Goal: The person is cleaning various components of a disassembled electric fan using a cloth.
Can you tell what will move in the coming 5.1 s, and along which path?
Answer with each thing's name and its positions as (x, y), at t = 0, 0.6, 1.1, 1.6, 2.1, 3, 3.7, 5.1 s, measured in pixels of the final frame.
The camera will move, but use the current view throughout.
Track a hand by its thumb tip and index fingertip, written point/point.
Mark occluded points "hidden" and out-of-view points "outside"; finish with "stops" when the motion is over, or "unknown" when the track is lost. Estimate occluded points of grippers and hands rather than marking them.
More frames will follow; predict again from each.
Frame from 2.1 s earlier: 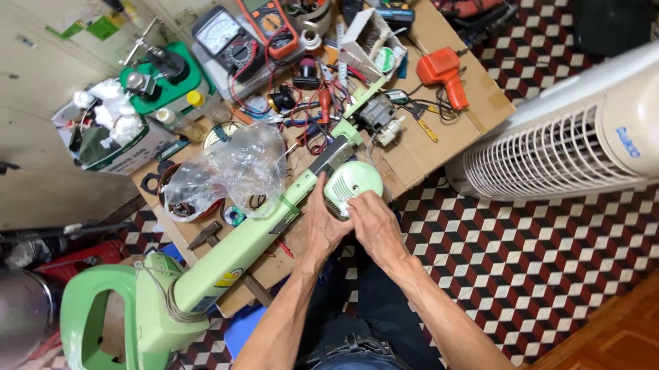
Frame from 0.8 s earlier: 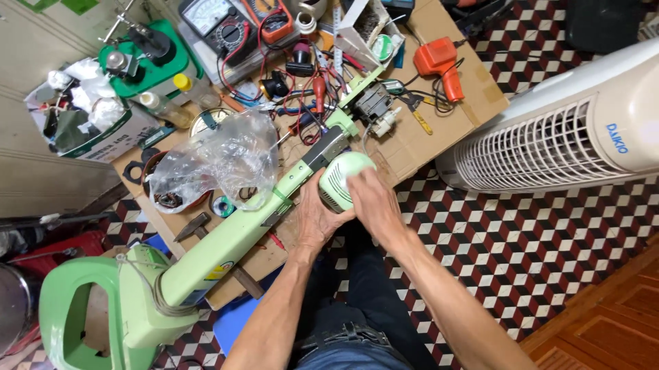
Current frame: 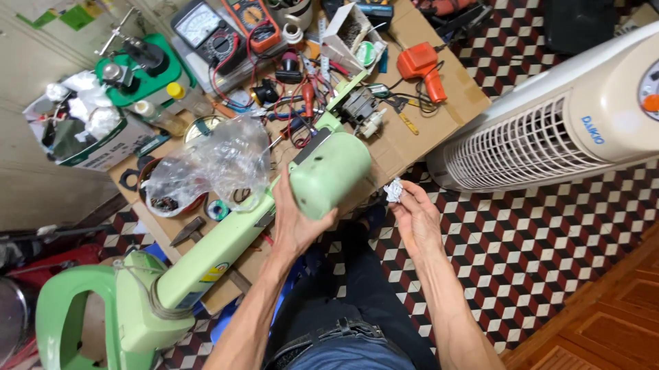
light green fan motor cover: (329, 175) (314, 202) (312, 198) (320, 199) (325, 198) (321, 201) (328, 194) (332, 199)
small crumpled white cloth: (393, 190) (348, 191) (339, 195) (329, 199) (307, 222) (318, 203) (300, 222) (352, 192)
left hand: (334, 214)/(284, 163) (323, 245)/(277, 206) (322, 243)/(276, 206) (324, 243)/(285, 199) (324, 250)/(295, 199) (331, 235)/(274, 200) (322, 223)/(287, 194) (340, 243)/(308, 188)
right hand: (402, 191)/(400, 182) (350, 188)/(351, 189) (314, 212)/(321, 209) (335, 202)/(333, 193) (311, 220)/(309, 213) (323, 200)/(322, 196) (309, 225)/(306, 217) (356, 182)/(357, 179)

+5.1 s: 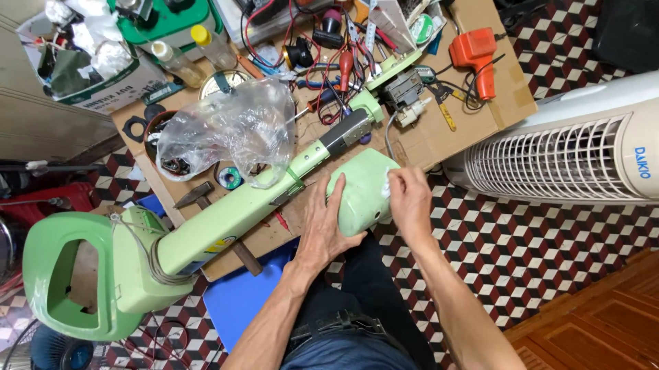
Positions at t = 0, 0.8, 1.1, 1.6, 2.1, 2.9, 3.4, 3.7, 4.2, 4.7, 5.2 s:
light green fan motor cover: (362, 190) (339, 186) (343, 184) (345, 187) (329, 189) (318, 208) (297, 242) (262, 240) (297, 208) (345, 197) (354, 199)
small crumpled white cloth: (386, 187) (363, 165) (367, 165) (374, 174) (363, 145) (342, 90) (242, 75) (233, 90) stops
left hand: (361, 237)/(339, 175) (333, 230)/(312, 174) (334, 229)/(316, 173) (348, 221)/(297, 177) (330, 217)/(285, 190) (324, 240)/(278, 234) (293, 282)/(298, 269) (258, 280)/(269, 258) (281, 271)/(285, 229) (307, 240)/(316, 199) (291, 251)/(304, 204)
right hand: (392, 176)/(392, 173) (367, 158)/(366, 156) (371, 154)/(369, 154) (378, 165)/(376, 159) (362, 173)/(363, 169) (347, 87)/(334, 84) (242, 70)/(239, 68) (239, 100)/(235, 83) (303, 85)/(284, 69) (361, 119)/(337, 126) (368, 139)/(350, 144)

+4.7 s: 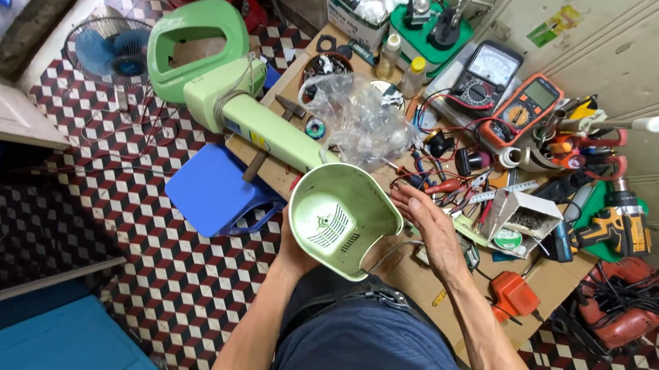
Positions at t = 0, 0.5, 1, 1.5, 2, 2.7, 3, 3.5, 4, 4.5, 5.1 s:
light green fan motor cover: (342, 219) (344, 227) (347, 210) (318, 197) (229, 151) (258, 74) (255, 93) (274, 165) (287, 159) (320, 219) (341, 211)
small crumpled white cloth: (391, 97) (391, 97) (391, 97) (391, 97) (391, 97) (391, 97) (391, 97) (391, 97) (378, 145) (360, 208) (373, 228)
clear plastic bag: (360, 118) (360, 118) (360, 118) (360, 118) (360, 118) (350, 117) (356, 132) (353, 123) stops
left hand: (292, 199)/(331, 195) (280, 188)/(322, 186) (287, 187)/(320, 178) (258, 199)/(288, 185) (182, 168)/(212, 151) (207, 73)/(238, 77) (198, 85)/(232, 91) (219, 159)/(245, 157) (235, 152)/(260, 154) (280, 196)/(307, 213) (313, 212)/(331, 214)
right hand: (416, 203)/(401, 187) (401, 217)/(390, 204) (404, 228)/(393, 216) (409, 217)/(401, 202) (386, 103)/(386, 99) (392, 90)/(394, 100) (393, 93)/(404, 91) (394, 83)/(398, 81) (398, 94)/(400, 92) (365, 208)/(362, 207) (381, 228)/(382, 231)

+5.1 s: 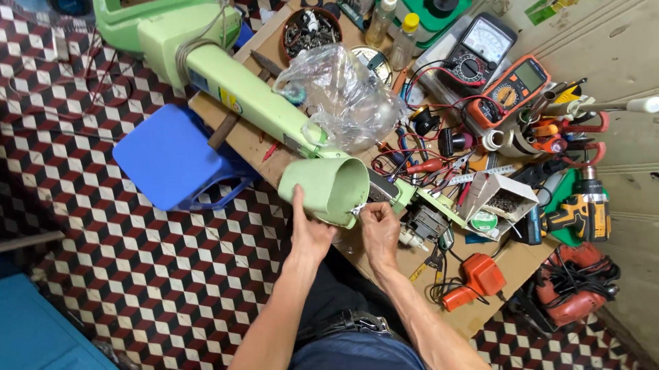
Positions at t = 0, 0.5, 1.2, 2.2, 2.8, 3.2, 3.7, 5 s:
small crumpled white cloth: (357, 210) hidden hidden hidden (321, 232) (324, 231) (329, 230) hidden
left hand: (296, 191)/(312, 193) (312, 187)/(304, 189) (309, 188)/(306, 190) (299, 185)/(315, 193) (297, 186)/(319, 189) (300, 187)/(315, 193) (295, 181)/(312, 191) (293, 185)/(317, 192)
right hand: (366, 209)/(367, 213) (373, 215)/(366, 205) (346, 239)/(332, 228) (347, 223)/(340, 216) (327, 229)/(324, 230) (317, 210)/(313, 189) (342, 224)/(333, 219) (319, 214)/(313, 201)

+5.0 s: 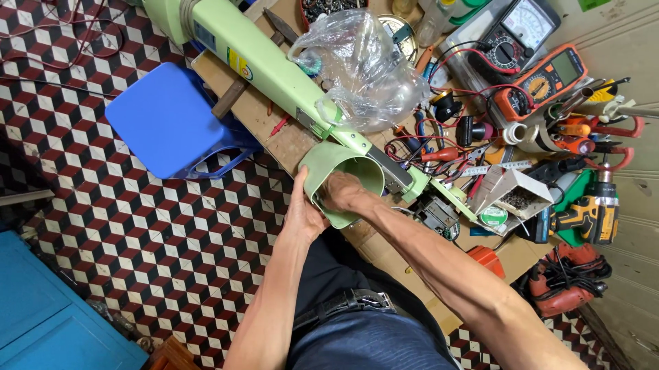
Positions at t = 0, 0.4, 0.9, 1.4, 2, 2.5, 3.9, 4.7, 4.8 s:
light green fan motor cover: (340, 180) (346, 180) (342, 182) (343, 181) (337, 181) (340, 180) (341, 181) (357, 166) (351, 162)
left hand: (303, 169)/(326, 178) (308, 172)/(329, 180) (301, 170)/(334, 175) (303, 170)/(331, 175) (298, 170)/(333, 173) (299, 171)/(334, 174) (300, 173)/(334, 174) (325, 171)/(332, 159) (318, 164)/(335, 155)
right hand: (327, 201)/(321, 187) (310, 186)/(318, 177) (323, 194)/(322, 188) (321, 200)/(317, 197) (322, 193)/(320, 193) (314, 180)/(315, 175) (327, 208)/(321, 204) (339, 211)/(341, 184) (345, 209)/(346, 189)

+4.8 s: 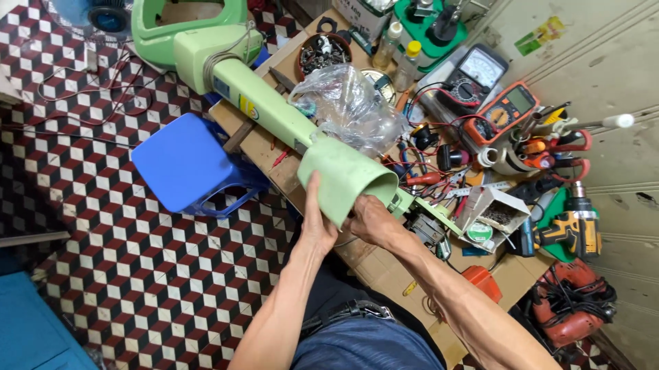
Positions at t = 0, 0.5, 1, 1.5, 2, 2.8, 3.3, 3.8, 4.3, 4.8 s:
light green fan motor cover: (346, 179) (311, 153) (314, 168) (333, 172) (329, 152) (305, 168) (316, 177) (318, 180) (313, 171) (311, 173)
small crumpled white cloth: hidden (370, 217) (337, 212) (314, 208) (307, 255) (363, 195) (337, 193) (308, 201) (302, 203) (296, 205)
left hand: (316, 178)/(332, 176) (275, 152)/(307, 134) (283, 181)/(308, 170) (292, 172)/(327, 161) (287, 153)/(319, 141) (265, 173)/(303, 157) (275, 190)/(317, 174) (273, 192)/(314, 181) (276, 183)/(309, 174) (275, 182)/(305, 171)
right hand: (342, 222)/(343, 204) (373, 226)/(371, 218) (305, 187)/(302, 182) (326, 206)/(313, 206) (321, 248)/(311, 244) (371, 201)/(368, 181) (347, 202)/(344, 190) (316, 205)/(311, 199) (306, 219)/(301, 203) (319, 228)/(304, 217)

